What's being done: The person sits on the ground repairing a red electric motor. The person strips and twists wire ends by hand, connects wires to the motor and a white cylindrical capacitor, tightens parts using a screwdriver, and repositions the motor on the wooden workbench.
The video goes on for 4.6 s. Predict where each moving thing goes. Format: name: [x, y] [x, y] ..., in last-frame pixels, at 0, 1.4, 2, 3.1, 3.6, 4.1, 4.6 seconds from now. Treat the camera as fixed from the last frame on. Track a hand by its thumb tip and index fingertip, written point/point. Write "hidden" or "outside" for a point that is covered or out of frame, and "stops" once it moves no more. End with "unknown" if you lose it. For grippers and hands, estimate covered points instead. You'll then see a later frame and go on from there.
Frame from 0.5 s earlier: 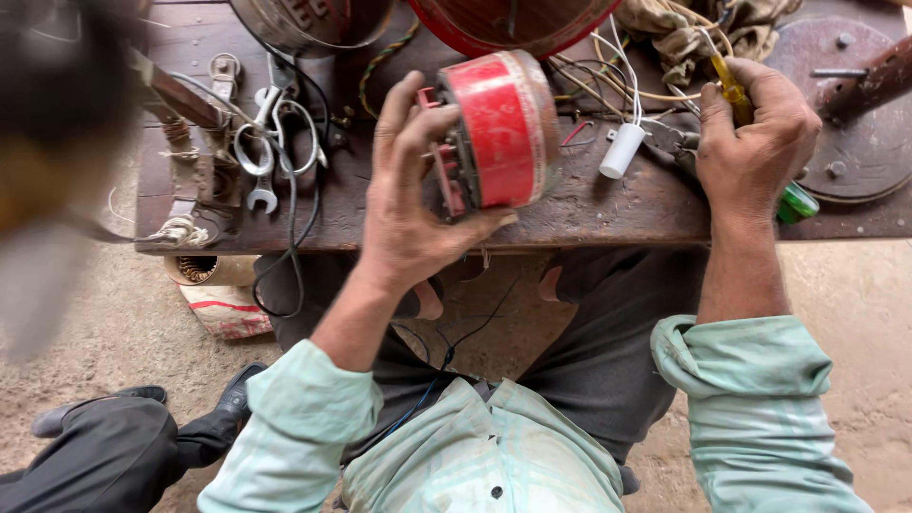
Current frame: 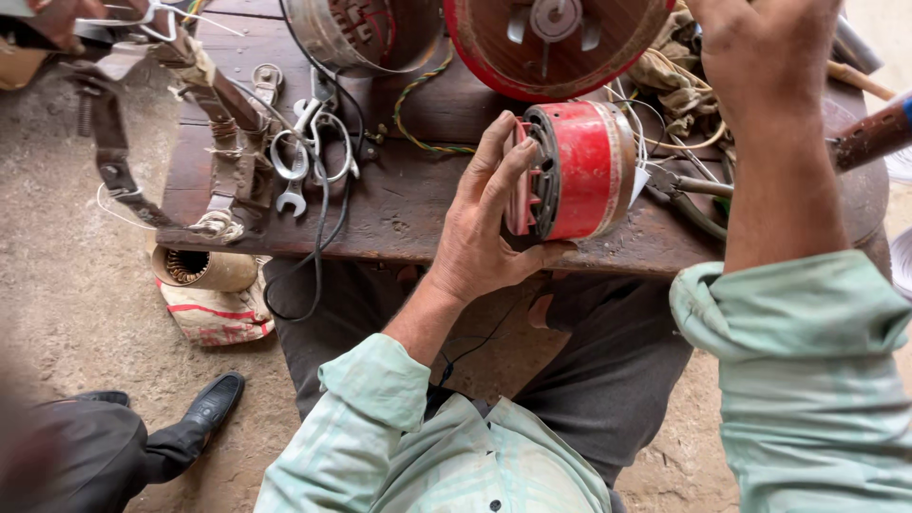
red electric motor: [574, 170] [560, 147] stops
yellow screwdriver: hidden [661, 181] [675, 215] [650, 199] stops
white plug with green-yellow cord: hidden hidden hidden hidden hidden outside [546, 247]
left hand: [568, 250]/[534, 144] [408, 197]/[398, 182] [460, 216]/[451, 192] [460, 227]/[452, 200] [458, 232]/[451, 206] [461, 238]/[453, 210] [465, 244]/[457, 217]
right hand: outside [646, 187]/[666, 170] [691, 145]/[699, 136] [624, 37]/[637, 7] unknown

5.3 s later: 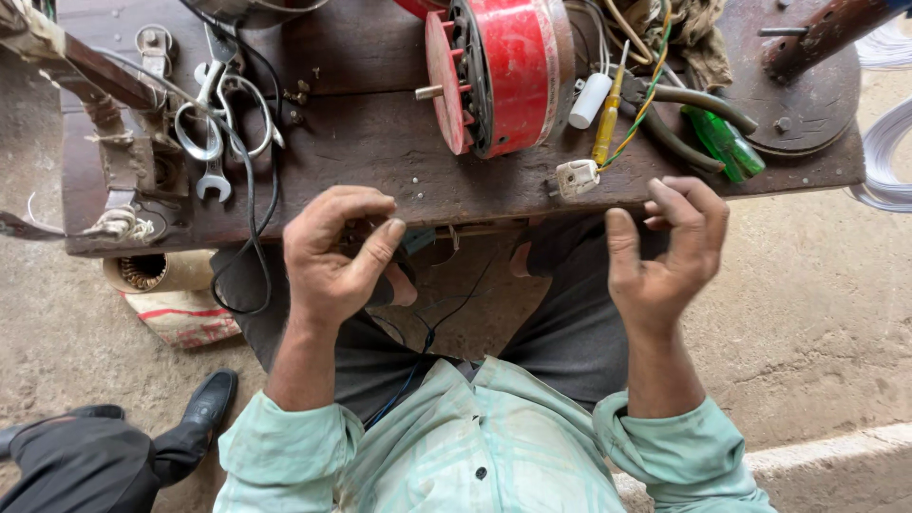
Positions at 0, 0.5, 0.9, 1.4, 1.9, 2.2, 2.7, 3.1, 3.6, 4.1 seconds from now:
blue and black twisted wire pair: [429, 336] [429, 336] [421, 340] [434, 350] [465, 342] [443, 306] [422, 317] [362, 324] [255, 324] [344, 327]
left hand: [398, 225]/[389, 209] [459, 298]/[438, 292] [456, 292]/[438, 281] [452, 315]/[450, 296] [381, 303]/[387, 290] [277, 203]/[301, 181] [323, 141]/[308, 125] [118, 228]/[45, 215] outside [290, 28]/outside
right hand: [609, 211]/[647, 189] [510, 308]/[513, 301] [456, 326]/[449, 294] [469, 327]/[462, 318] [517, 333]/[511, 304] [505, 285]/[518, 266] [470, 274]/[483, 247] [431, 224]/[437, 208] [433, 255]/[435, 235] [444, 311]/[449, 285]

